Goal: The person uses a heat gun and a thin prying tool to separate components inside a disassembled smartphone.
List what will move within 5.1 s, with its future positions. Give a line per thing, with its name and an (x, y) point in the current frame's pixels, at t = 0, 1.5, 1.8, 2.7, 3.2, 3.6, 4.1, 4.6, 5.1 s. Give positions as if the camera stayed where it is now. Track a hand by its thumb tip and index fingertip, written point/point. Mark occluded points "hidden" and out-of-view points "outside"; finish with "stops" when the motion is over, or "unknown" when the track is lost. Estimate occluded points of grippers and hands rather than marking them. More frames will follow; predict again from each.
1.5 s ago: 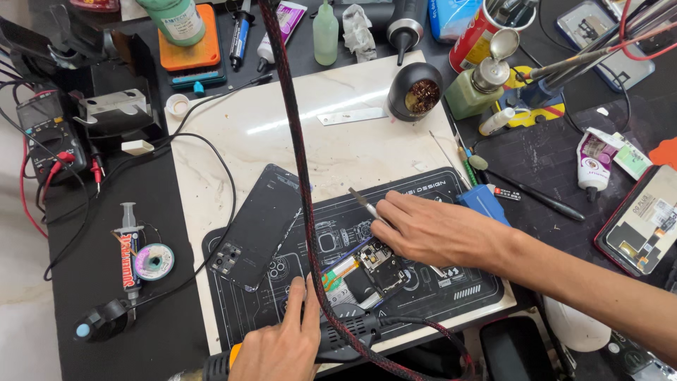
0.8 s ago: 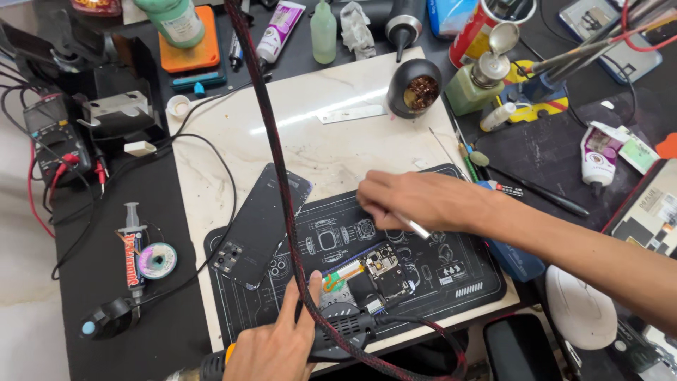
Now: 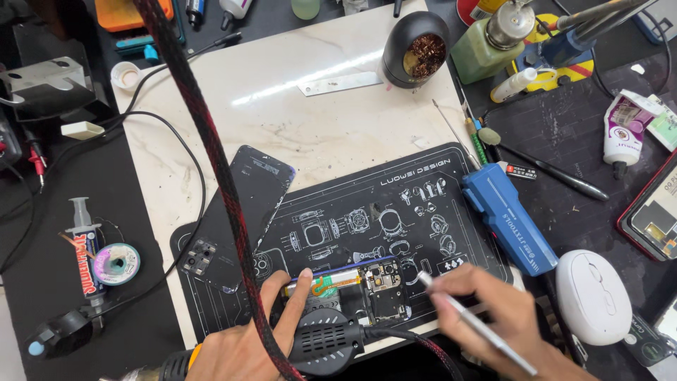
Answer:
black and orange heat gun: (307, 344) (304, 339) (301, 337) (304, 334) (254, 332) (291, 277) (319, 240) stops
thin silver prying knife: (476, 325) (441, 329) (440, 325) (446, 326) (467, 317) (465, 313) stops
opened smartphone with exposed battery: (345, 295) (345, 293) (345, 292) (344, 290) (363, 347) stops
left hand: (284, 336)/(301, 268) (263, 368)/(301, 267) (268, 368)/(301, 265) (260, 348)/(299, 266) (279, 364)/(274, 294) (360, 242)/(339, 253) (381, 206)/(362, 239) (382, 210)/(362, 234) (385, 214)/(362, 234)
right hand: (438, 301)/(441, 286) (417, 309)/(423, 299) (417, 312)/(418, 295) (415, 306)/(424, 295) (436, 291)/(440, 281) stops

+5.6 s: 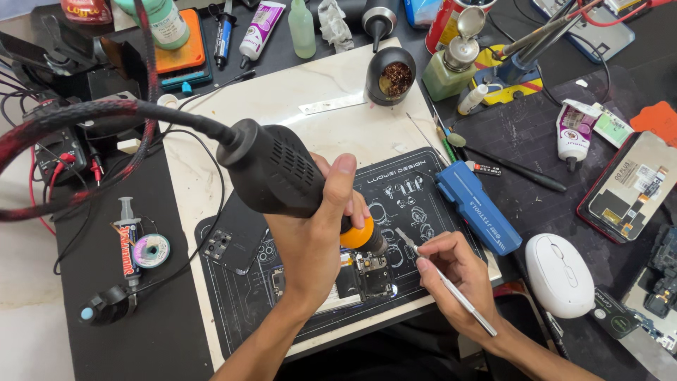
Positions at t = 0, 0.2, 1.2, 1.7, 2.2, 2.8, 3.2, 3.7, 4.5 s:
black and orange heat gun: (299, 188) (309, 190) (307, 194) (314, 196) (322, 197) (359, 282) (319, 310) stops
thin silver prying knife: (447, 283) (447, 282) (447, 283) (444, 284) (445, 284) (449, 303) (431, 298) (425, 302) (425, 298)
left hand: (349, 164)/(335, 187) (357, 163)/(346, 192) (354, 166)/(343, 196) (366, 171)/(351, 193) (373, 173)/(358, 205) (368, 306)/(353, 251) (316, 335)/(310, 254) (294, 330)/(311, 246) (285, 327)/(315, 246)
right hand: (420, 265)/(423, 254) (420, 265)/(423, 254) (420, 265)/(422, 254) (418, 266)/(423, 255) (419, 266)/(422, 255) (412, 281)/(416, 265) (405, 282)/(412, 272) (400, 296)/(407, 274) (409, 292)/(402, 262)

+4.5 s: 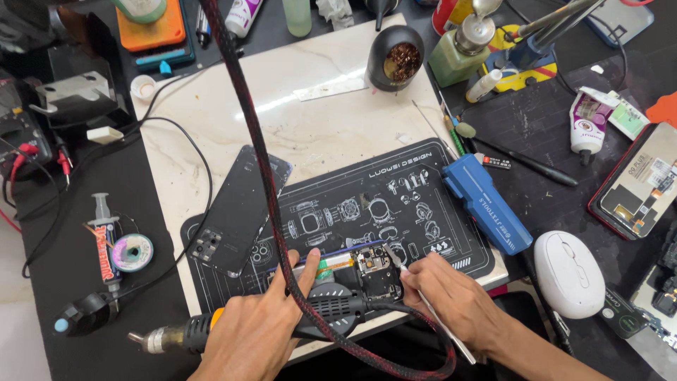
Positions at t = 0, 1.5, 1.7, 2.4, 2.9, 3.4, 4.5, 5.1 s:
thin silver prying knife: (429, 307) (428, 306) (438, 306) (439, 307) (446, 290) (441, 298) (448, 280) (427, 298)
right hand: (412, 300)/(405, 269) (404, 286)/(406, 273) (403, 280)/(406, 270) (404, 282)/(411, 276) (407, 274)/(412, 264) (405, 280)/(409, 267) (402, 267)/(398, 248) (384, 257)/(388, 243)

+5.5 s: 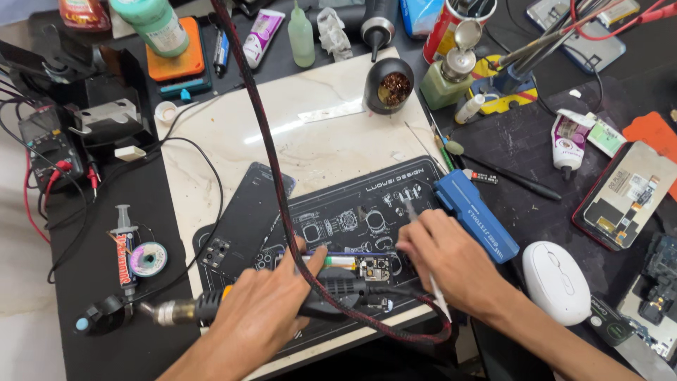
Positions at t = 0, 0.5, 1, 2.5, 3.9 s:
black and orange heat gun: (317, 296) (330, 326) (323, 308) (329, 289) (336, 329)
thin silver prying knife: (431, 273) (455, 315) (440, 333) (452, 311) (442, 307)
left hand: (299, 327)/(320, 245) (287, 326)/(331, 254) (283, 313)/(336, 239) (289, 294)/(341, 231) (295, 339)/(332, 269)
right hand: (403, 247)/(409, 241) (424, 294)/(429, 273) (413, 328)/(423, 303) (424, 302)/(422, 290) (413, 296)/(415, 285)

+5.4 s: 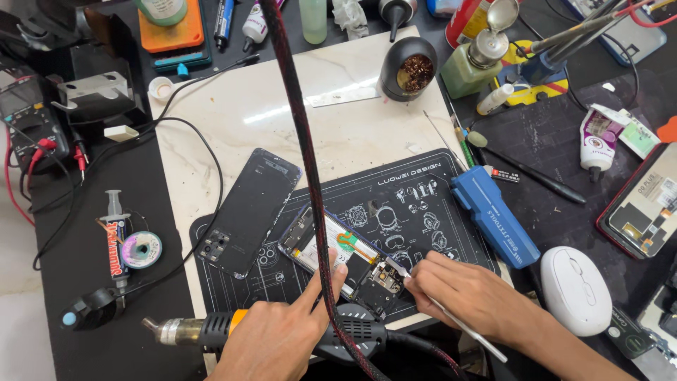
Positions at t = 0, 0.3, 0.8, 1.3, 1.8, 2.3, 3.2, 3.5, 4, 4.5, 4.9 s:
black and orange heat gun: (336, 332) (337, 332) (332, 334) (338, 331) (338, 314) (336, 320) stops
thin silver prying knife: (446, 311) (445, 310) (443, 313) (423, 303) (410, 289) (408, 285) (395, 277) (411, 290) (406, 284) (401, 281) (396, 279)
left hand: (294, 338)/(334, 268) (293, 343)/(331, 268) (293, 339)/(328, 271) (295, 336)/(326, 275) (308, 311)/(329, 285) (290, 323)/(329, 276) (296, 324)/(331, 276) stops
right hand: (411, 296)/(423, 291) (409, 293)/(422, 287) (408, 295)/(414, 286) (392, 289)/(396, 277) (379, 273)/(383, 262) (377, 271)/(379, 258) (367, 266)/(369, 249) (380, 278)/(384, 263) (375, 269)/(379, 256) (372, 268)/(377, 253) (368, 269)/(369, 255)

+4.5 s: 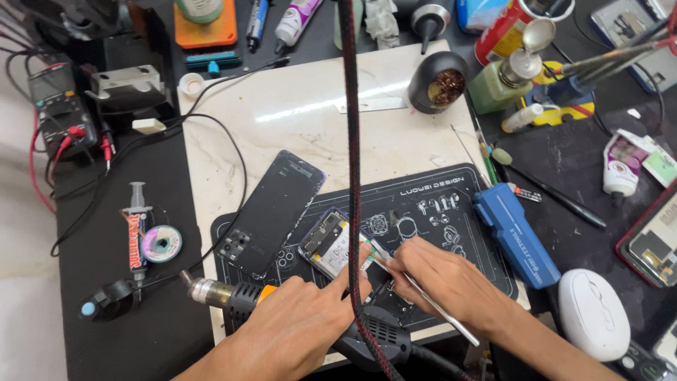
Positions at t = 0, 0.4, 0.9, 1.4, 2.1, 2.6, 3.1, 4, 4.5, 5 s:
black and orange heat gun: (358, 330) (357, 333) (357, 336) (355, 333) (355, 334) (358, 337) (336, 336) (272, 183) stops
thin silver prying knife: (425, 295) (421, 293) (413, 285) (414, 289) (396, 272) (392, 269) (413, 266) (435, 310) (443, 282) (452, 268)
opened smartphone with exposed battery: (359, 262) (359, 264) (358, 265) (357, 264) (360, 266) (361, 268) (359, 272) (389, 291) (392, 296) (392, 296)
left hand: (319, 330)/(353, 284) (317, 331)/(353, 285) (313, 333)/(352, 278) (312, 326)/(353, 280) (318, 326)/(355, 289) (321, 332)/(357, 289) (300, 338)/(366, 275) (328, 185)/(309, 164) (326, 184)/(309, 167) (323, 187)/(306, 170)
right hand: (395, 279)/(403, 265) (392, 280)/(395, 266) (381, 270)/(391, 257) (381, 274)/(388, 260) (363, 262)/(374, 247) (359, 258)/(370, 245) (375, 254)/(368, 235) (392, 316)/(414, 287) (421, 260)/(425, 239) (430, 246)/(430, 230)

